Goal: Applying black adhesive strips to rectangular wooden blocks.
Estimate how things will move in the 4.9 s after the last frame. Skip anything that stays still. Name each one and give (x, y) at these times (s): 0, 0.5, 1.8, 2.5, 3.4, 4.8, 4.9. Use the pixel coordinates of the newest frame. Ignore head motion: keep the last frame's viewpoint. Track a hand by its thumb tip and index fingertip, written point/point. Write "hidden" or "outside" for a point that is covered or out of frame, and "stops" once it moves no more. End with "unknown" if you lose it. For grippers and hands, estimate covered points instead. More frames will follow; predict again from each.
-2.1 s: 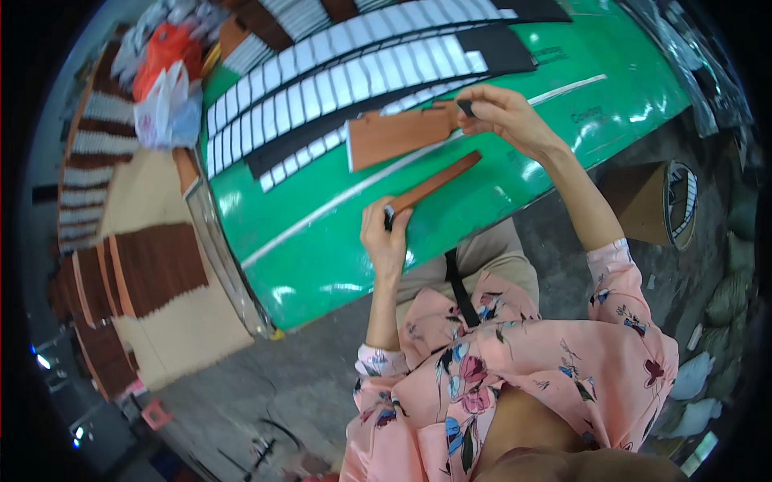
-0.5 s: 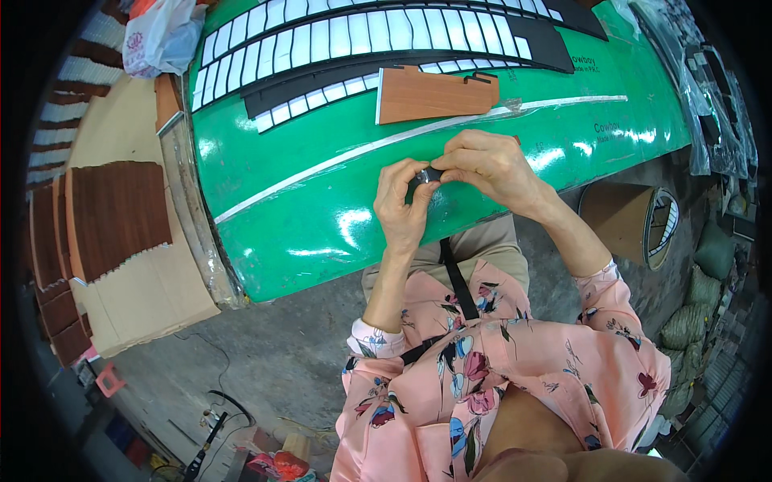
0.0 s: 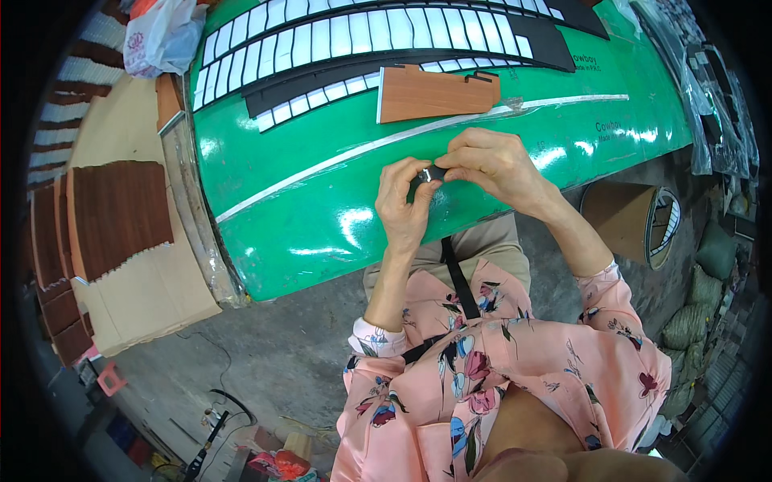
tapered brown wooden block: (464, 161) (463, 162) (465, 159) (452, 176) (457, 174) (427, 169) (427, 169)
small black adhesive strip: (429, 175) (429, 175) (426, 171) (414, 204) (419, 203) (385, 176) (385, 176)
small black adhesive strip: hidden hidden (562, 15) (562, 15) (556, 10) (499, 159) (498, 158)
left hand: (436, 179)/(424, 165) (438, 179)/(423, 166) (422, 180)/(428, 169) (412, 206)/(410, 186) (416, 206)/(415, 186) (453, 186)/(460, 166) (454, 186)/(461, 167)
right hand: (452, 181)/(446, 164) (451, 180)/(443, 163) (485, 150)/(483, 139) (550, 17)/(549, 6) (550, 12)/(543, 5) (495, 167)/(493, 152) (494, 169)/(493, 154)

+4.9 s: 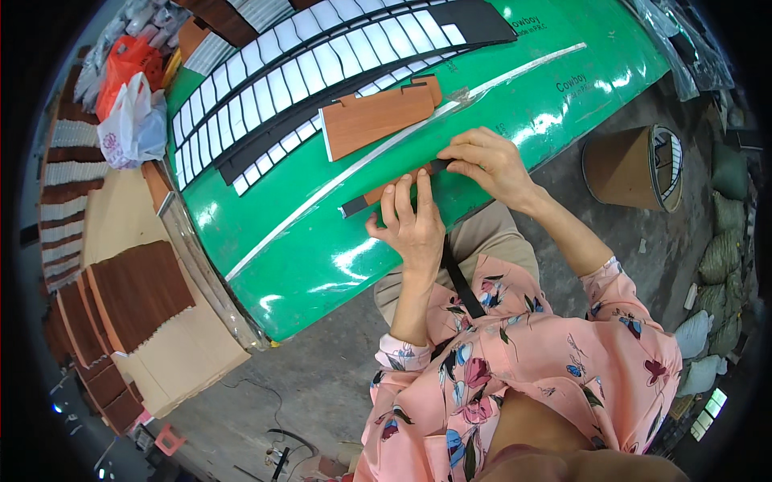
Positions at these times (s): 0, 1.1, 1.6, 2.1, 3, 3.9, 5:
tapered brown wooden block: (391, 188) (388, 193) (387, 192) (386, 190) (383, 185) (381, 104) (371, 115)
tapered brown wooden block: hidden hidden hidden hidden hidden (99, 325) (224, 191)
left hand: (423, 196)/(421, 176) (422, 196)/(423, 178) (419, 197)/(423, 178) (421, 195)/(421, 175) (415, 193)/(425, 168) (146, 340)/(127, 342) (202, 266)/(201, 277)
right hand: (452, 169)/(445, 155) (447, 172)/(439, 158) (449, 171)/(442, 158) (445, 170)/(438, 157) (454, 171)/(443, 157) (438, 77)/(436, 63) (368, 224)/(348, 209)

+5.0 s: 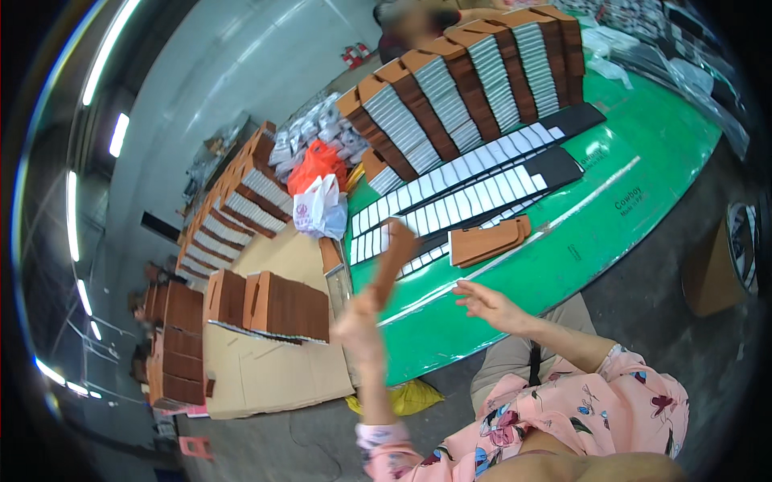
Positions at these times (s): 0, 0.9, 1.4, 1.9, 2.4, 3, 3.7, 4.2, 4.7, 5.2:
tapered brown wooden block: (390, 265) (504, 288) (511, 296) (513, 298) (513, 289) (507, 279) stops
small black adhesive strip: (539, 182) (539, 182) (539, 182) (533, 178) (530, 163) (517, 249) (473, 292) stops
left hand: (366, 295)/(361, 303) (485, 305)/(473, 295) (492, 313)/(480, 305) (495, 314)/(484, 305) (496, 307)/(483, 298) (486, 300)/(473, 288) (488, 299)/(479, 290) stops
right hand: (469, 299)/(460, 292) (528, 263)/(524, 252) (535, 182)/(534, 175) (537, 178)/(535, 177) (533, 162)/(533, 161) (524, 252)/(518, 248) (491, 295)/(485, 285) stops

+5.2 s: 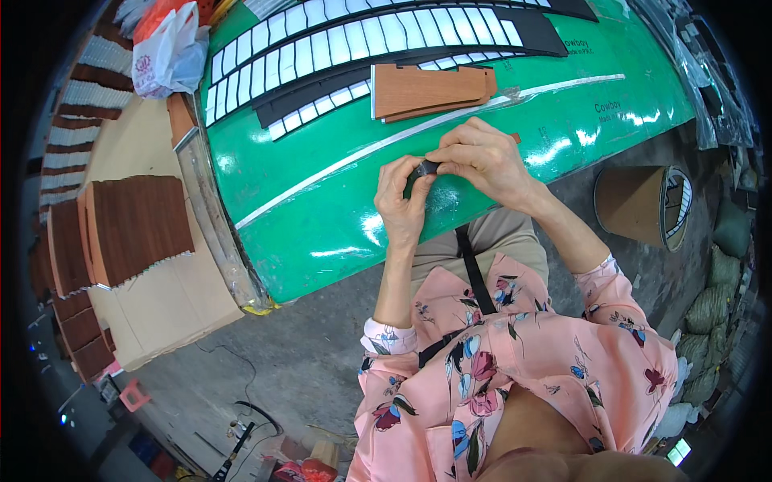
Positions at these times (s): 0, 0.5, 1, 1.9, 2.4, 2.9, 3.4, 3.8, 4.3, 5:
tapered brown wooden block: (464, 157) (464, 158) (464, 159) (469, 151) (447, 169) (447, 182) (450, 173) (463, 163) (470, 143) (439, 158)
small black adhesive strip: (425, 169) (425, 169) (425, 170) (420, 172) (411, 202) (410, 215) (416, 209) (425, 197) (435, 165) (392, 166)
small black adhesive strip: outside outside outside outside outside (541, 1) outside outside (510, 89) (496, 120)
right hand: (443, 171)/(437, 157) (446, 172)/(438, 156) (444, 173)/(438, 159) (507, 136)/(504, 124) (543, 11)/(541, 1) (531, 5)/outside (527, 3)/outside outside (511, 95)/(498, 88) (489, 128)/(478, 116)

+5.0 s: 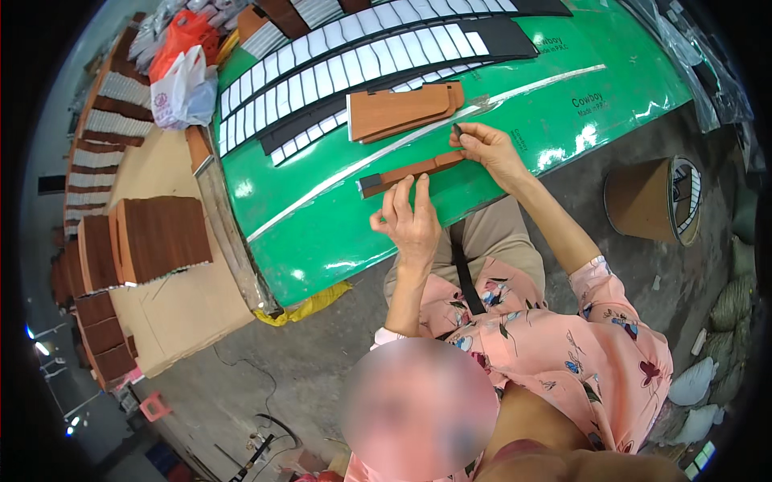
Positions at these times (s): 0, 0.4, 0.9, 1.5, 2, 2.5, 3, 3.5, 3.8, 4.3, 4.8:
tapered brown wooden block: (413, 171) (408, 180) (407, 184) (406, 184) (403, 180) (404, 177) (415, 170) (413, 104) (412, 105) (397, 113) (397, 113)
tapered brown wooden block: hidden hidden hidden hidden hidden hidden hidden (107, 266) (107, 262) (350, 200) (433, 172)
small black adhesive strip: (457, 130) (454, 153) (443, 158) (441, 158) (446, 160) (448, 160) (450, 155) hidden hidden hidden hidden
left hand: (422, 198)/(424, 177) (435, 193)/(435, 173) (437, 189)/(437, 173) (435, 190)/(438, 174) (432, 190)/(439, 168) (431, 188)/(445, 166) (433, 203)/(445, 173) (169, 287)/(147, 287) (132, 253)/(111, 252) (340, 216)/(350, 204) (406, 188)/(389, 176)
right hand: (460, 138)/(452, 128) (464, 163)/(458, 146) (460, 171)/(454, 156) (458, 172)/(452, 157) (458, 170)/(450, 155) (466, 174)/(457, 153) (455, 162)/(452, 148) (456, 83)/(454, 79) (463, 84)/(462, 69) (423, 168)/(415, 136) (463, 156)/(457, 140)

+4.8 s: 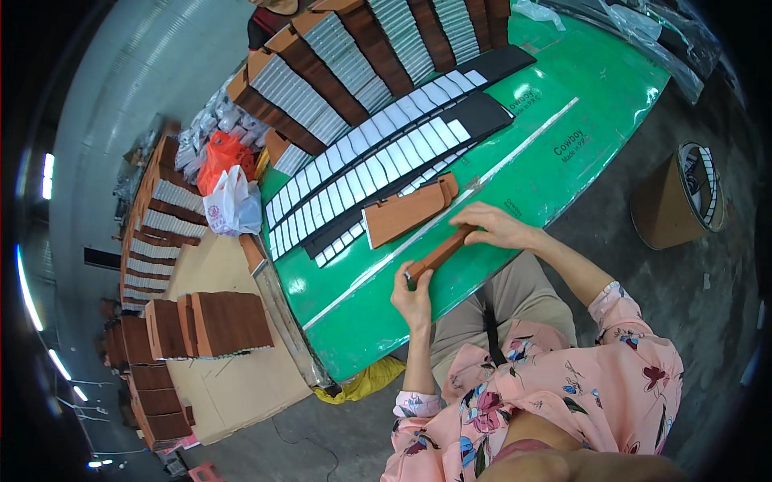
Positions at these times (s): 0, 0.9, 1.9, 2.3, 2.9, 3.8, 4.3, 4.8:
tapered brown wooden block: (439, 254) (432, 248) (433, 247) (436, 249) (424, 256) stops
small black adhesive strip: (458, 130) (458, 129) (487, 83) (496, 181) (413, 268) (407, 278) (407, 279) (411, 274)
right hand: (465, 234)/(458, 222) (453, 126)/(451, 123) (490, 77)/(484, 79) (502, 171)/(490, 176) (425, 269)/(416, 258) (422, 273)/(414, 265) (422, 273)/(414, 265) (428, 272)/(411, 260)

